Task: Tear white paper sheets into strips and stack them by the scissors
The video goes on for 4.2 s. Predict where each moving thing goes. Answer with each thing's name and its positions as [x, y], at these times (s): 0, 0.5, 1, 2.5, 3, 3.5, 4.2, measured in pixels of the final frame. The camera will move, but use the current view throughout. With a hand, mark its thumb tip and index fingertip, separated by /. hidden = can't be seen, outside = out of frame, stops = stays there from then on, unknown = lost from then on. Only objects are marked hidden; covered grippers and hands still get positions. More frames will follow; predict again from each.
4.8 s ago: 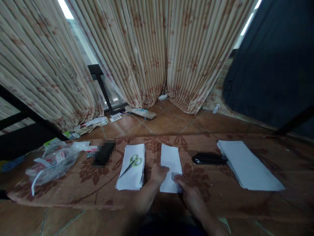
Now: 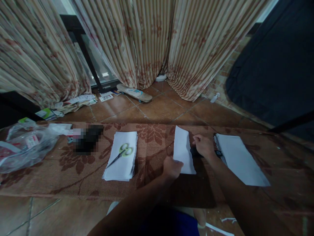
bundle of white paper sheets: [183, 151] [183, 151] [180, 149] [237, 157] [230, 167] stops
left hand: [181, 166]/[182, 165] [181, 165]/[181, 166] [181, 163]/[180, 166] [167, 175]/[167, 174] [134, 174]/[136, 170] [110, 182]/[110, 170] [109, 183]/[108, 169]
right hand: [195, 138]/[192, 140] [194, 139]/[191, 142] [215, 135]/[208, 135] [242, 166]/[242, 161] [197, 170]/[190, 161] unknown

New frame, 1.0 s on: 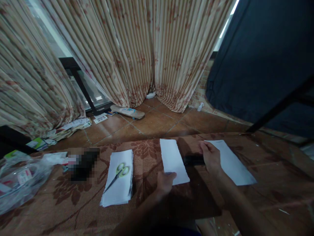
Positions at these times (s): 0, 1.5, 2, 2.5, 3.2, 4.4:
bundle of white paper sheets: [173, 161] [225, 160] [212, 171] stops
left hand: [177, 175]/[176, 178] [165, 189]/[165, 189] [133, 194]/[134, 189] [109, 208]/[109, 194] [108, 209]/[107, 193] [108, 206]/[110, 192]
right hand: [200, 143]/[196, 143] [232, 168]/[231, 163] [185, 178]/[180, 171] unknown

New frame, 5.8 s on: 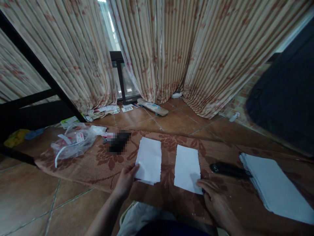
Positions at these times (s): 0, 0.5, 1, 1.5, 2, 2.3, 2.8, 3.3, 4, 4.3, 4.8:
green-handled scissors: hidden [145, 159] [158, 150] [152, 148] [145, 156] stops
white paper sheet: [149, 159] [120, 156] [121, 156] [145, 162] [147, 161] [147, 161] [147, 161] [147, 161] [147, 161] [146, 158] [178, 173]
left hand: [142, 166]/[143, 167] [113, 160]/[114, 152] [113, 155]/[115, 146] [136, 167]/[139, 163] [134, 171]/[130, 166] [146, 174]/[145, 168] [147, 187]/[150, 181] [134, 178]/[135, 171] [133, 177]/[135, 171] [132, 180]/[135, 172] [146, 180]/[149, 171]
right hand: [206, 192]/[195, 185] [151, 160]/[143, 157] [162, 154]/[156, 147] [155, 153]/[153, 144] [167, 161]/[164, 158] [188, 184]/[184, 177] [172, 178]/[167, 176] [158, 179]/[151, 177] [154, 172]/[151, 176] [155, 168]/[151, 172] [197, 188]/[190, 181]

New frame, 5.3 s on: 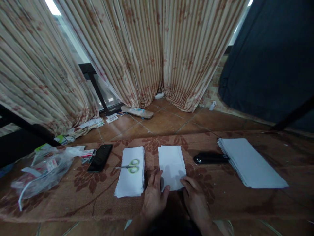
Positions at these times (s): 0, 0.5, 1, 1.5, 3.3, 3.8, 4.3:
white paper sheet: [171, 167] [174, 166] [173, 166] [173, 167] [153, 172] stops
white paper sheet: [132, 171] [132, 171] [132, 171] [132, 171] [132, 171] [129, 175] [155, 163]
left hand: [165, 186]/[162, 171] [171, 190]/[167, 173] [171, 190]/[170, 176] [175, 194]/[171, 180] unknown
right hand: [187, 187]/[179, 181] [187, 187]/[178, 181] [186, 188]/[179, 182] [189, 189]/[180, 182] [136, 182]/[138, 182] [131, 179]/[125, 181] [169, 181]/[162, 180]

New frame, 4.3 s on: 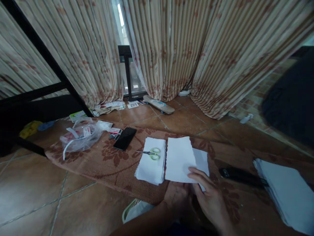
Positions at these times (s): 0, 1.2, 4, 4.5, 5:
white paper sheet: [180, 160] [197, 169] stops
white paper sheet: [152, 160] [152, 160] [152, 160] [151, 159] [189, 160]
left hand: [194, 191]/[195, 178] [190, 189]/[189, 188] unknown
right hand: [195, 183]/[187, 178] [209, 196]/[199, 189] [159, 165]/[156, 166] [155, 162]/[149, 164] [205, 189]/[198, 180]

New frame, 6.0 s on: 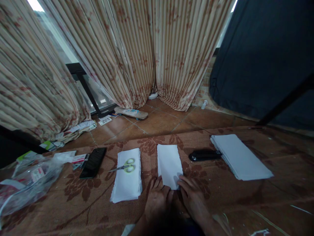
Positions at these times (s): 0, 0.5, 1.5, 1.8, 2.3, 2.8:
white paper sheet: [170, 166] [170, 167] [170, 164] [172, 168] [172, 170] [183, 172]
left hand: [170, 191]/[172, 190] [162, 186]/[166, 182] [168, 165]/[168, 165] [171, 170]/[170, 166] [173, 173]/[172, 169] [180, 169]/[182, 170]
right hand: [183, 187]/[176, 184] [187, 189]/[176, 183] [191, 182]/[183, 172] [184, 168]/[181, 161] [183, 168]/[180, 166] [190, 164]/[186, 165]

